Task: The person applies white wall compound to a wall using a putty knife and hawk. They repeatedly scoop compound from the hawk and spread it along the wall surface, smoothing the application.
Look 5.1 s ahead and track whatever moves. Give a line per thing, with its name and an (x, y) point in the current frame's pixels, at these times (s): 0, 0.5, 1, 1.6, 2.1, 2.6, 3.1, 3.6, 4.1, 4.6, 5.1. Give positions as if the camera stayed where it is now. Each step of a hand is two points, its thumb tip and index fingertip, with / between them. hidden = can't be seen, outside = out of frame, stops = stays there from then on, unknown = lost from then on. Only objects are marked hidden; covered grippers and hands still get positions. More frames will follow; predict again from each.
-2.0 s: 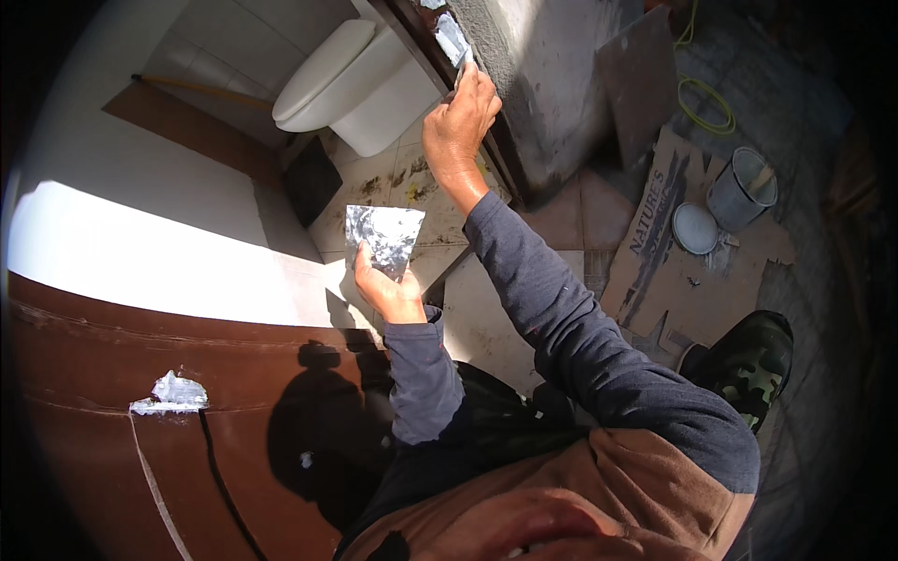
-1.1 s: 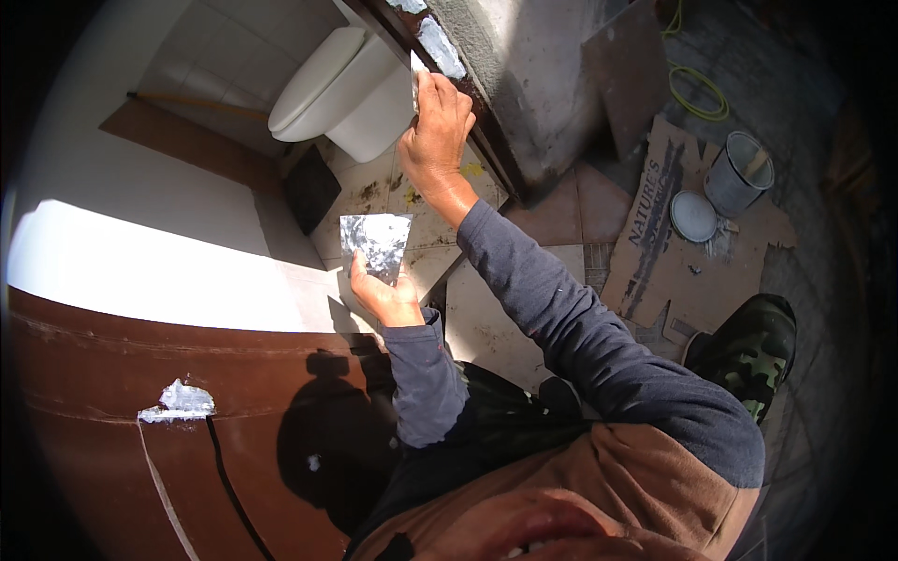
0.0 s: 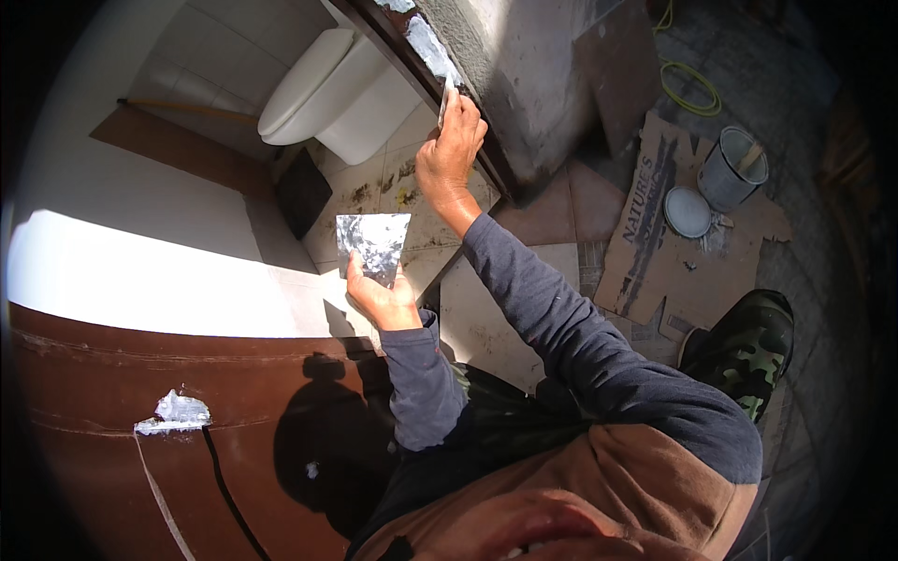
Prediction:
wide compound-covered metal scraper: (373, 244) (370, 245) (373, 244) (375, 243) (370, 247) (366, 249) (382, 239) (391, 232) (397, 237) (384, 235) (385, 238)
thin metal putty blade: (446, 100) (461, 108) (441, 98) (470, 124) (444, 86) (428, 72) (505, 88) (452, 164) (452, 188) (504, 75) (478, 82)
left hand: (348, 254)/(354, 241) (347, 254)/(351, 243) (348, 255)/(352, 244) (350, 254)/(355, 241) (345, 258)/(351, 246) (344, 259)/(345, 247) (349, 248)/(353, 237) (359, 241)/(363, 227) (379, 245)/(380, 231) (367, 249)/(373, 231) (366, 250)/(368, 233)
right hand: (439, 128)/(448, 85) (457, 135)/(458, 96) (433, 138)/(446, 95) (458, 153)/(468, 115) (419, 107)/(455, 76) (437, 108)/(448, 69) (488, 122)/(463, 96) (494, 169)/(452, 178) (495, 180)/(456, 203) (488, 111)/(459, 90) (493, 127)/(485, 109)

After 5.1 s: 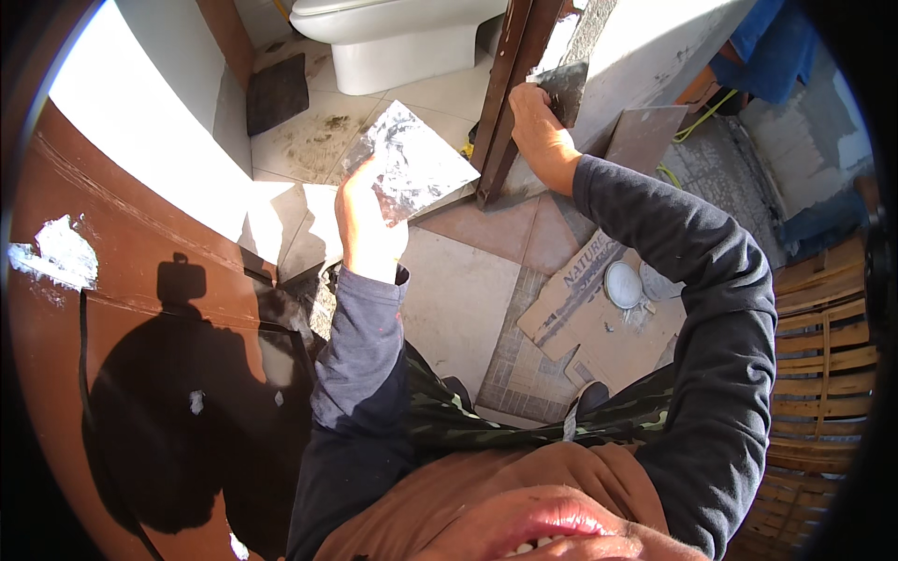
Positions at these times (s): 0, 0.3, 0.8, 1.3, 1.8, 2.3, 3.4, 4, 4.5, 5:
wide compound-covered metal scraper: (408, 163) (404, 163) (391, 165) (387, 168) (396, 167) (376, 171) (438, 203) (385, 182) (400, 179) (404, 179)
thin metal putty blade: (560, 91) (555, 91) (523, 106) (484, 158) (562, 98) (524, 205) (523, 229) (535, 151) (516, 121) (510, 108)
left hand: (381, 164)/(392, 149) (373, 164)/(389, 149) (359, 159)/(374, 148) (358, 162)/(371, 157) (366, 159)/(380, 154) (352, 164)/(368, 157) (428, 188)/(434, 177) (365, 164)/(373, 163) (377, 159)/(386, 159) (386, 159)/(392, 148)
right hand: (546, 131)/(548, 113) (541, 141)/(539, 125) (514, 112)/(528, 104) (502, 185)/(486, 147) (539, 120)/(538, 97) (526, 210)/(521, 182) (532, 245)/(509, 241) (529, 174)/(544, 148) (500, 143)/(526, 112) (494, 133)/(514, 104)

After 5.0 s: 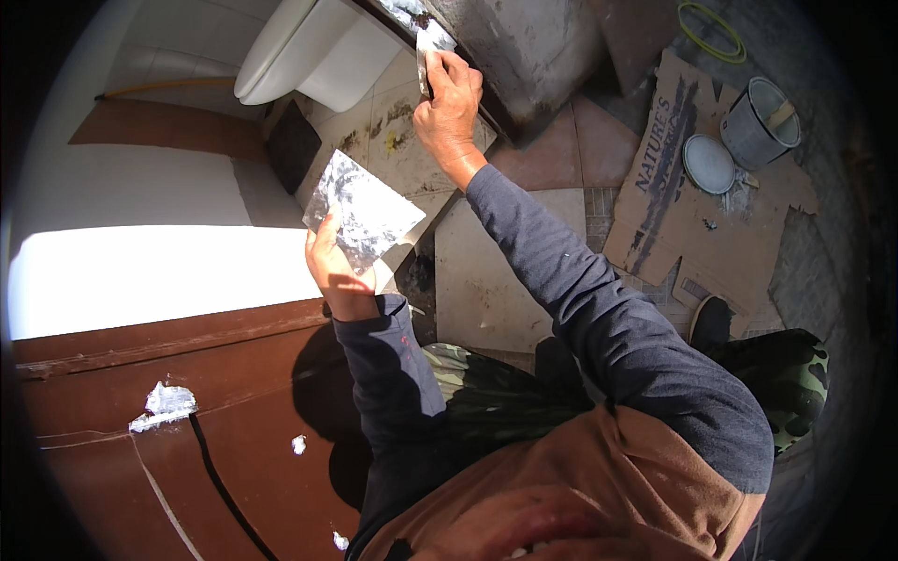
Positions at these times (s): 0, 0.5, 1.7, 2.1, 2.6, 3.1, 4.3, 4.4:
wide compound-covered metal scraper: (361, 210) (359, 210) (347, 213) (347, 211) (322, 236) (317, 258) (323, 262) (324, 262)
thin metal putty blade: (428, 62) (446, 72) (421, 78) (420, 88) (484, 117) (454, 98) (462, 107) (456, 106)
left hand: (330, 210)/(334, 193) (333, 210)/(334, 194) (324, 225)/(328, 210) (315, 215)/(328, 201) (302, 236)/(314, 228) (286, 256)/(295, 244) (292, 260)/(302, 246) (292, 260)/(302, 246)
right hand: (436, 95)/(426, 55) (443, 98)/(440, 57) (428, 108)/(431, 65) (439, 125)/(431, 85) (485, 142)/(490, 111) (456, 126)/(462, 88) (464, 128)/(472, 94) (461, 130)/(468, 95)

